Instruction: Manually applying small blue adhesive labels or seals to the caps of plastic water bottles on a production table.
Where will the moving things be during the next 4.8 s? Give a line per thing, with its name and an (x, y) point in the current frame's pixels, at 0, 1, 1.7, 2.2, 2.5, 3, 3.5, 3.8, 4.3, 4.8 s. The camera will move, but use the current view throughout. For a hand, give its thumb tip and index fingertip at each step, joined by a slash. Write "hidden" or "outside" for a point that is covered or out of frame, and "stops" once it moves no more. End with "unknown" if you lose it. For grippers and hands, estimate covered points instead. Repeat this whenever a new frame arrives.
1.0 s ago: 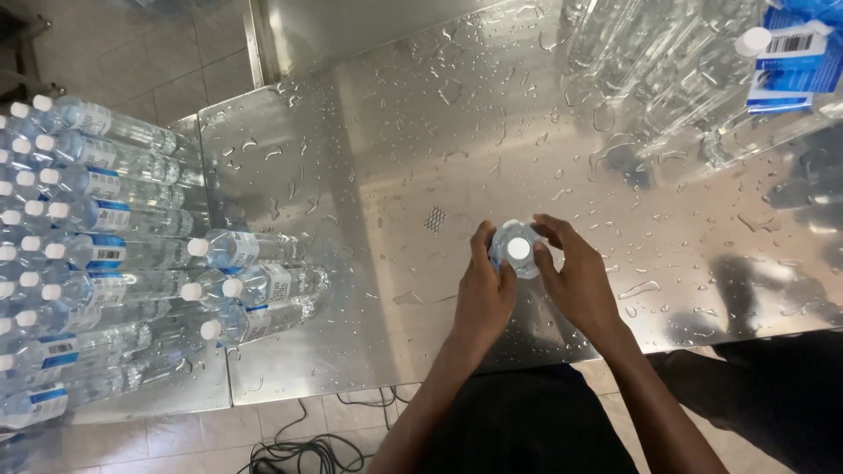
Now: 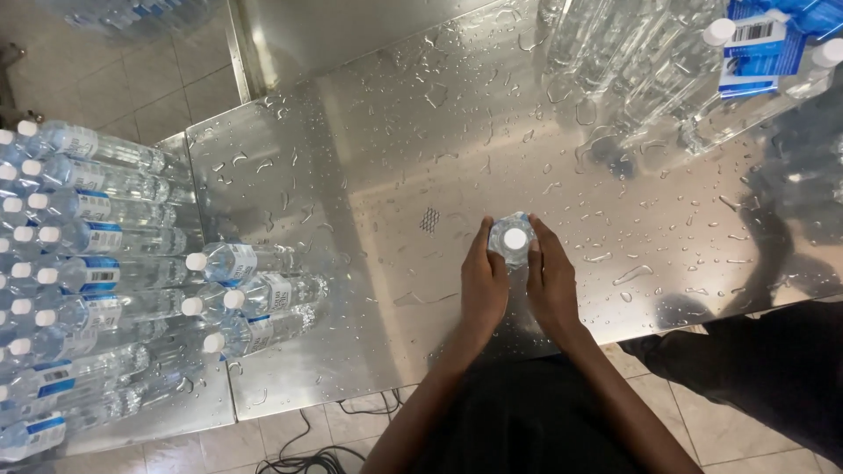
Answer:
labelled clear water bottle: (512, 240) (510, 248) (500, 257) (309, 286) stops
unlabelled clear water bottle: (661, 95) (661, 95) (661, 95) (661, 95) (661, 95) (662, 86) (568, 225) stops
blue and white label sleeve: hidden hidden hidden hidden hidden hidden hidden (648, 149) (643, 159) (624, 253)
left hand: (490, 252)/(485, 220) (481, 242)/(489, 220) (461, 250)/(471, 249) (344, 353)/(318, 348) (357, 349)/(334, 347) (440, 276)/(423, 263) (628, 97)/(635, 79) (510, 233)/(510, 221) (490, 276)/(496, 265) (615, 299)/(605, 245)
right hand: (535, 240)/(532, 218) (511, 268)/(542, 225) (482, 282)/(516, 238) (368, 315)/(385, 247) (528, 230)/(544, 194) (630, 86)/(698, 92) (550, 247)/(577, 212) (626, 193)/(633, 179) (667, 163)/(666, 156) (607, 281)/(629, 243)

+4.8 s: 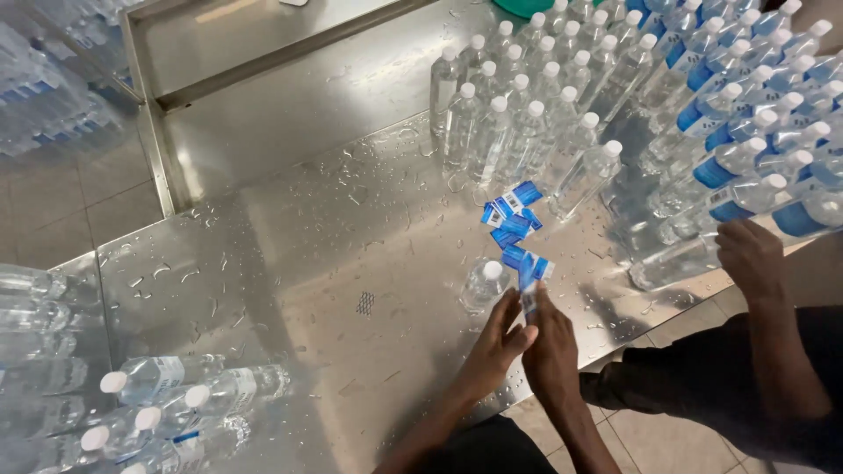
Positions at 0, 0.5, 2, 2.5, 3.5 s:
blue and white label sleeve: (529, 292) (470, 364) (438, 358) (429, 359) (475, 356)
left hand: (531, 329)/(516, 290) (470, 370)/(476, 329) (428, 354)/(418, 332) (423, 334)/(436, 340) (471, 344)/(469, 327)
right hand: (525, 320)/(533, 285) (484, 361)/(482, 322) (460, 315)/(460, 328) (430, 352)/(438, 337) (499, 308)/(510, 287)

